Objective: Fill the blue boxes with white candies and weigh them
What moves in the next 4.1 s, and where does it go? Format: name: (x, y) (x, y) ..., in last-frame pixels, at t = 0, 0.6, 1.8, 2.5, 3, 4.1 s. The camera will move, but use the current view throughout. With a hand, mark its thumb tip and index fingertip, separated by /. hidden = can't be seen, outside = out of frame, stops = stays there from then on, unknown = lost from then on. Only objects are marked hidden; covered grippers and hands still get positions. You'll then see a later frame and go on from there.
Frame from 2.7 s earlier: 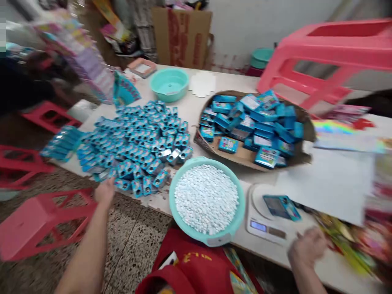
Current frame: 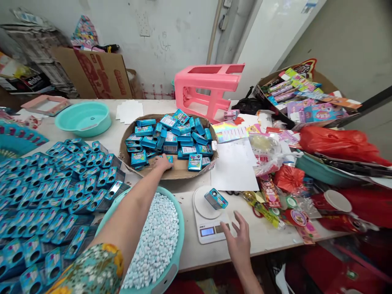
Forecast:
blue candy box: (167, 160) (170, 193) (166, 235) (178, 223) (164, 220) (143, 230)
left hand: (178, 162)/(169, 155) (163, 196)/(176, 186) (163, 231)/(164, 208) (146, 209)/(145, 210) (119, 212)/(128, 215) (92, 220)/(107, 223)
right hand: (226, 222)/(237, 210) (198, 206)/(199, 195) (178, 232)/(172, 221) (167, 227)/(173, 217) (152, 239)/(154, 224) (115, 262)/(125, 241)

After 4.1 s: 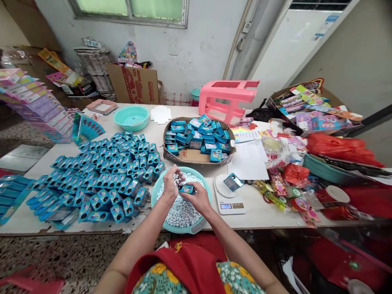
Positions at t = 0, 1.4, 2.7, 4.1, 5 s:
blue candy box: (187, 189) (204, 188) (193, 183) (218, 176) (237, 178)
left hand: (176, 165)/(179, 171) (186, 180)/(184, 185) (186, 164)/(186, 164) (185, 181)/(182, 179) (184, 181)/(182, 180)
right hand: (183, 193)/(186, 185) (204, 189)/(206, 182) (190, 186)/(192, 179) (218, 176)/(222, 172) (250, 182)/(255, 179)

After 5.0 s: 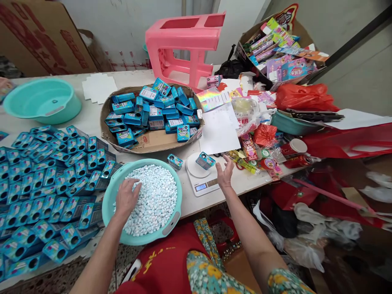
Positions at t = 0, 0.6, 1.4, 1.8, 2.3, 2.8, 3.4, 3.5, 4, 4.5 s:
blue candy box: (205, 161) (166, 176) (184, 175) (201, 163) (200, 164) (200, 164) (197, 167) (181, 172) (148, 182) (66, 194)
left hand: (141, 184)/(141, 181) (133, 171)/(147, 169) (139, 176)/(143, 177) (133, 178)/(136, 178) (137, 178)/(140, 176) (151, 179)/(149, 179) (155, 182)/(153, 183) (153, 183)/(151, 184) (140, 194)/(138, 178) (66, 199)/(52, 196)
right hand: (219, 163)/(224, 156) (168, 182)/(169, 172) (181, 181)/(186, 170) (199, 166)/(205, 160) (220, 170)/(221, 167) (216, 170)/(216, 167) (197, 171)/(201, 163) (183, 178)/(186, 167) (149, 187)/(149, 176) (172, 165)/(177, 158)

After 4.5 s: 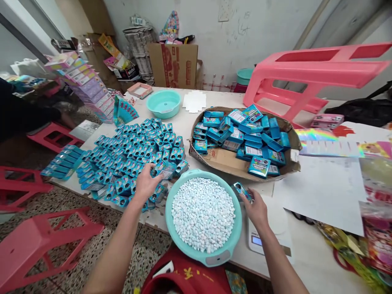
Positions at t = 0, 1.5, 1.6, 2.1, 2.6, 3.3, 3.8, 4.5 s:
blue candy box: (243, 193) (281, 212) (281, 212) (281, 211) (228, 207) (273, 216) (280, 213) (280, 213)
blue candy box: (163, 171) (169, 178) stops
blue candy box: (259, 167) (259, 167) (259, 167) (259, 167) (259, 167) (259, 167) (245, 184) (217, 220)
left hand: (162, 175)/(156, 167) (208, 190)/(207, 191) (206, 185)/(207, 188) (209, 184)/(207, 189) (220, 174)/(221, 187) (223, 183)/(220, 180) unknown
right hand: (241, 194)/(247, 188) (318, 237)/(321, 234) (316, 235)/(318, 231) (278, 212)/(290, 211) (225, 213)/(231, 202) (275, 216)/(281, 212) (307, 227)/(323, 221) (244, 241)/(240, 213)

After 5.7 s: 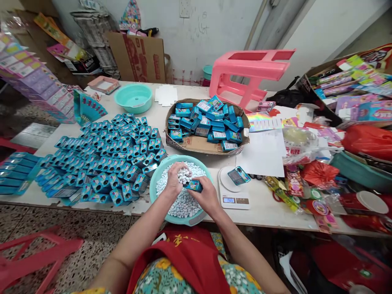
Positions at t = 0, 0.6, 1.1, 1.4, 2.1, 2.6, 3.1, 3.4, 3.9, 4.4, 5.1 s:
blue candy box: (239, 176) (239, 176) (239, 176) (239, 176) (239, 176) (239, 176) (239, 176) (239, 176) (239, 176) (239, 176) (234, 160)
blue candy box: (193, 185) (192, 182) (193, 179) (192, 178) (208, 179) (192, 181) (192, 178) (194, 177) (188, 175) (210, 182) (251, 183)
left hand: (183, 163)/(182, 168) (186, 159)/(185, 166) (187, 157)/(186, 162) (187, 156)/(188, 160) (192, 178)/(191, 178) (182, 160)/(182, 163) (186, 155)/(184, 158) (185, 151)/(185, 159) (188, 153)/(188, 160) (189, 158)/(186, 161) (240, 164)/(240, 157)
right hand: (190, 188)/(192, 180) (189, 185)/(192, 178) (189, 182)/(193, 175) (189, 181)/(193, 174) (206, 182)/(210, 175) (190, 183)/(192, 175) (189, 180)/(192, 172) (191, 177)/(194, 170) (187, 177)/(189, 169) (212, 185)/(217, 176) (252, 182)/(256, 180)

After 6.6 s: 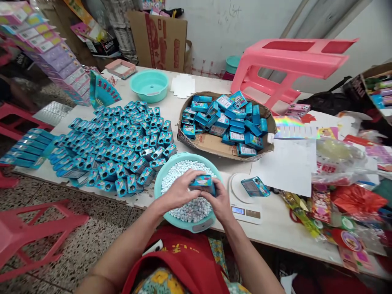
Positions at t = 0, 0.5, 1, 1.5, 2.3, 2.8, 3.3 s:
blue candy box: (203, 184) (144, 190) (149, 176) (147, 185) stops
blue candy box: (255, 187) (255, 187) (257, 185) (228, 183) (203, 185) (210, 180) (258, 185)
left hand: (198, 191)/(204, 172) (148, 192)/(140, 184) (156, 177)/(150, 169) (198, 187)/(195, 187) (194, 156)/(191, 166) (197, 171)/(193, 172) (237, 139)/(233, 137)
right hand: (204, 191)/(208, 180) (286, 195)/(289, 193) (258, 187)/(264, 185) (230, 188)/(235, 181) (200, 189)/(205, 181) (212, 187)/(217, 177) (260, 188)/(266, 185)

